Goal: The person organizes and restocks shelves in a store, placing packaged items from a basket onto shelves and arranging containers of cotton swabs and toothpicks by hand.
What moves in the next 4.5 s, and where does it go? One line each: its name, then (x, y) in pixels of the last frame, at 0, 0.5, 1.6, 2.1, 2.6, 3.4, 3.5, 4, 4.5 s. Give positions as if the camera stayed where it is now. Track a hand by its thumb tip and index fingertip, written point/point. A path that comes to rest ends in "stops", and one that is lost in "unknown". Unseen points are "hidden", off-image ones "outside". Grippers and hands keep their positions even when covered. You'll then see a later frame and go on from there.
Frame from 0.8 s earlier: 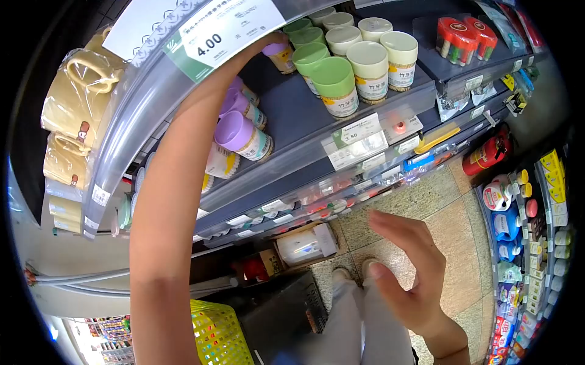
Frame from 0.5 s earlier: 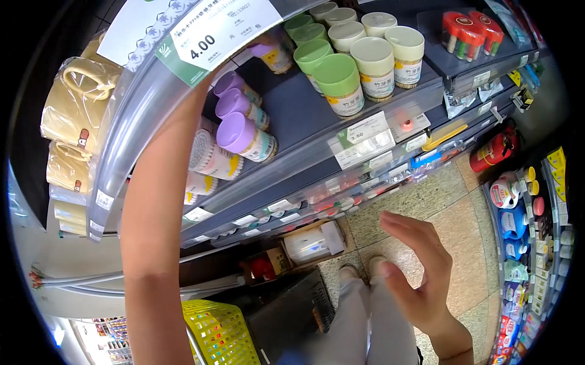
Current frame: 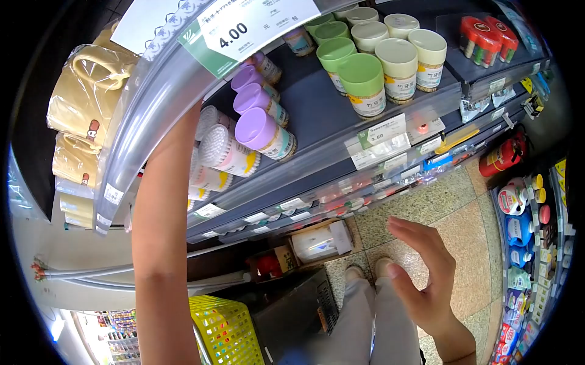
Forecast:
purple-lidded toothpick container: (298, 39) (298, 39) (298, 39) (298, 39) (301, 62) (296, 114) stops
left hand: (258, 53)/(255, 38) (256, 58)/(255, 42) (265, 56)/(263, 41) (291, 29)/(285, 19) (296, 60)/(281, 42) (295, 116)/(269, 95) (292, 114)/(263, 94) (297, 129)/(285, 99) (298, 116)/(276, 97)
right hand: (390, 267)/(391, 228) (386, 264)/(385, 227) (386, 264)/(384, 227) (402, 262)/(405, 226) (402, 265)/(405, 230) (382, 270)/(383, 235) (381, 270)/(382, 235) unknown

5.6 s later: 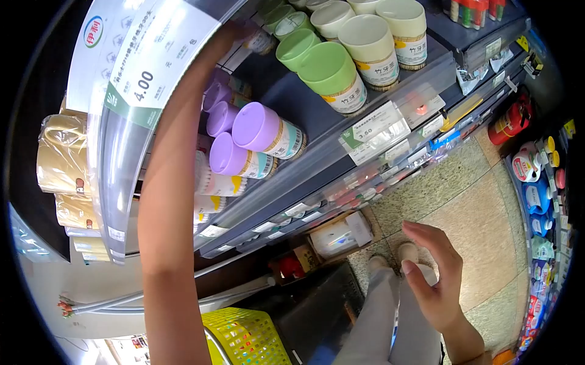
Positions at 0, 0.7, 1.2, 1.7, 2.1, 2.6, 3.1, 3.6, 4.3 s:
purple-lidded toothpick container: (255, 38) (253, 91) (257, 92) (257, 92) (246, 94) (243, 98) (236, 103) stops
left hand: (248, 29)/(235, 28) (245, 95)/(234, 81) (211, 118)/(212, 96) (252, 176)/(216, 138) (287, 192)/(237, 138) (292, 193)/(235, 139) (285, 155)/(209, 124) (285, 156)/(216, 124) (283, 159)/(216, 122)
right hand: (406, 264)/(407, 228) (391, 279)/(391, 245) (368, 281)/(360, 245) (236, 105)/(219, 88) (226, 106)/(232, 85) (232, 100)/(253, 70) (199, 70)/(205, 49) (190, 62)/(196, 44) (228, 60)/(232, 43)

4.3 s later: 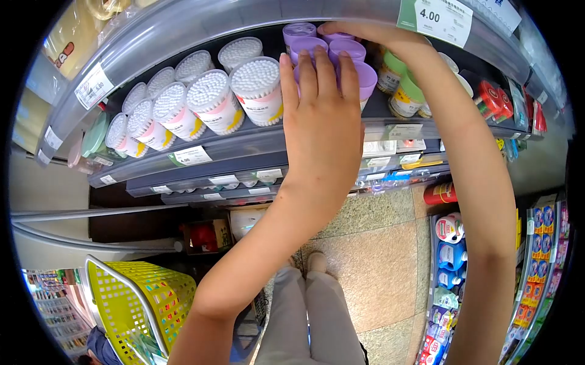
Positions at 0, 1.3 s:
left hand: (352, 117)/(345, 54) (409, 63)/(416, 49)
right hand: (331, 17)/(338, 9) (433, 128)/(439, 92)

